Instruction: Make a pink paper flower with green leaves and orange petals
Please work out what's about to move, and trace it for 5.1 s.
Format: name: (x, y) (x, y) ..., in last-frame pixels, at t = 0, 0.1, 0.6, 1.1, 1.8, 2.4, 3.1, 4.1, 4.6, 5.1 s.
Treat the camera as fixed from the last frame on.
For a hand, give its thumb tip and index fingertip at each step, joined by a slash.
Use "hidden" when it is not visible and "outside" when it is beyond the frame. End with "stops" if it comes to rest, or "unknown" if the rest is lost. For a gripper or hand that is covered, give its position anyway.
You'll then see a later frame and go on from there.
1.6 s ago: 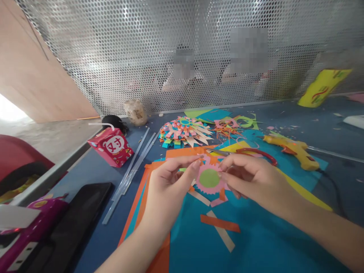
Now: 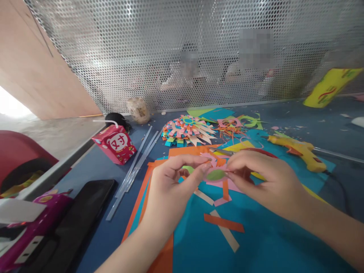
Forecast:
pink paper flower with green center and orange strips: (215, 173) (215, 172) (225, 166) (231, 170) (228, 170) (214, 173) (220, 176) (219, 169) (226, 173) (210, 157)
left hand: (211, 164)/(209, 161) (209, 163)/(209, 161) (196, 154)/(202, 155) (222, 176)/(210, 160) (218, 171)/(212, 161) (202, 156)/(201, 155) (208, 169)/(208, 143) (211, 164)/(197, 146) (214, 167)/(207, 154) (197, 154)/(190, 152)
right hand: (229, 172)/(234, 181) (229, 171)/(233, 181) (251, 184)/(236, 181) (278, 214)/(242, 199) unknown

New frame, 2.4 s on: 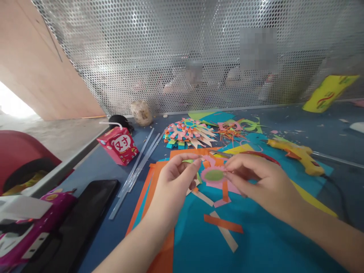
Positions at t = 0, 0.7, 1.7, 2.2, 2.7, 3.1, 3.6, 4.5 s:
pink paper flower with green center and orange strips: (214, 174) (219, 177) (218, 170) (225, 174) (209, 159) (213, 161) (213, 162) (215, 167)
left hand: (202, 158)/(201, 157) (208, 170)/(208, 145) (211, 166)/(198, 148) (213, 168)/(207, 156) (197, 156)/(191, 154) (202, 160)/(195, 158) (202, 160)/(195, 159) (211, 167)/(205, 161)
right hand: (225, 172)/(228, 178) (223, 167)/(229, 174) (227, 167)/(230, 174) (251, 187)/(237, 182) (224, 175)/(221, 187) (218, 178)/(224, 194) (219, 180)/(223, 193) (217, 175)/(232, 193)

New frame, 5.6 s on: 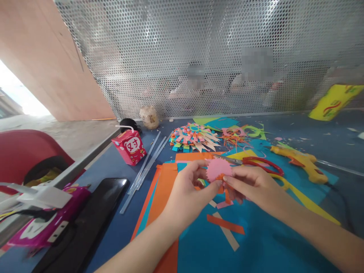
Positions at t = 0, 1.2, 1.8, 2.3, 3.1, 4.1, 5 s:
pink paper flower with green center and orange strips: (219, 171) (215, 167) (218, 170) (223, 173) (222, 179) (218, 184) (217, 187)
light green paper piece: (201, 183) (201, 183) (200, 175) stops
short beige paper strip: hidden hidden hidden hidden (194, 170) (201, 202) (222, 219)
left hand: (222, 178)/(215, 167) (204, 187)/(200, 172) (199, 183)/(197, 168) (199, 180)/(204, 169) (193, 167)/(189, 162) (203, 187)/(207, 188) (173, 170)/(162, 163)
right hand: (221, 176)/(229, 192) (229, 167)/(218, 164) (228, 167)/(220, 170) (232, 165)/(232, 176) (224, 170)/(219, 169) (220, 175)/(215, 169) (220, 177)/(214, 171)

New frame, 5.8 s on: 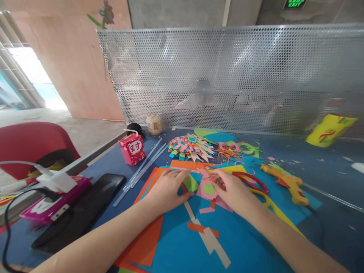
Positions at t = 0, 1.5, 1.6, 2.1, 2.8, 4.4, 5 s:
scissors with yellow and red handles: (245, 180) (245, 180) (245, 180) (245, 180) (236, 179) (242, 165) (221, 192)
light green paper piece: (191, 183) (189, 176) (188, 178) (198, 183) (177, 160) stops
left hand: (192, 193)/(192, 173) (187, 178)/(189, 173) (187, 173)/(188, 171) (189, 172)/(194, 171) (177, 163)/(172, 172) (179, 165)/(175, 173) (180, 166)/(180, 168)
right hand: (215, 182)/(208, 175) (214, 180)/(212, 175) (214, 180)/(211, 176) (202, 191)/(205, 199) (237, 179)/(238, 179) (232, 164)/(237, 171) (213, 194)/(215, 183)

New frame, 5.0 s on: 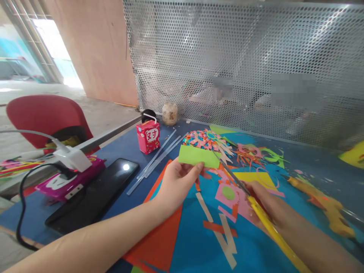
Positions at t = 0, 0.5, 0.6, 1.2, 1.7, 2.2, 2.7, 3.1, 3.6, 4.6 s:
scissors with yellow and red handles: (253, 202) (258, 191) (256, 194) (248, 199) (248, 197) (245, 201) (245, 202) (245, 202) (245, 201) (251, 193)
light green paper piece: (199, 157) (209, 159) (199, 151) (212, 164) (203, 161) (211, 165) (211, 166) (211, 166) (206, 168) (213, 209)
left hand: (207, 163)/(205, 166) (206, 163)/(207, 171) (200, 160)/(200, 163) (215, 172)/(219, 182) (208, 166)/(221, 181) (216, 174)/(218, 193) (214, 175)/(217, 194) (214, 174)/(215, 193) (213, 173)/(212, 193) (210, 214)/(195, 218)
right hand: (241, 202)/(239, 188) (244, 197)/(250, 202) (244, 199)/(247, 201) (238, 201)/(235, 192) (241, 199)/(235, 189) (236, 205)/(232, 196) (233, 208)/(240, 208) (236, 208)/(239, 211) (237, 208)/(236, 208) (240, 192)/(241, 198)

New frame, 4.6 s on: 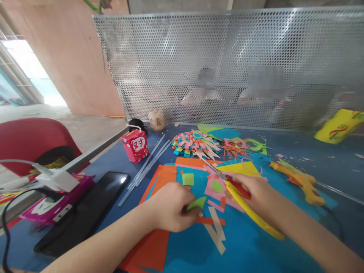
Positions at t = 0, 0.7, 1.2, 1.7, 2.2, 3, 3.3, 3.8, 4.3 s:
scissors with yellow and red handles: (230, 184) (226, 184) (234, 178) (229, 190) (234, 184) (232, 192) (229, 195) (232, 198) (234, 198)
light green paper piece: (197, 204) (194, 214) stops
small light green paper square: (188, 179) (188, 179) (197, 184) (210, 202) (214, 193) (213, 203) (213, 208) (217, 212) (214, 210)
left hand: (198, 210)/(184, 216) (191, 183)/(190, 171) (204, 189)/(197, 178) (219, 209)/(210, 191) (213, 190)/(206, 185) (216, 199)/(212, 193) (218, 204)/(212, 194) (218, 211)/(213, 196) (217, 206)/(211, 193)
right hand: (223, 185)/(226, 190) (223, 188)/(231, 192) (221, 186)/(230, 186) (215, 201)/(223, 189) (215, 194)/(227, 183) (218, 201)/(226, 188) (214, 201)/(218, 188) (218, 206)/(218, 188) (218, 204)/(220, 189)

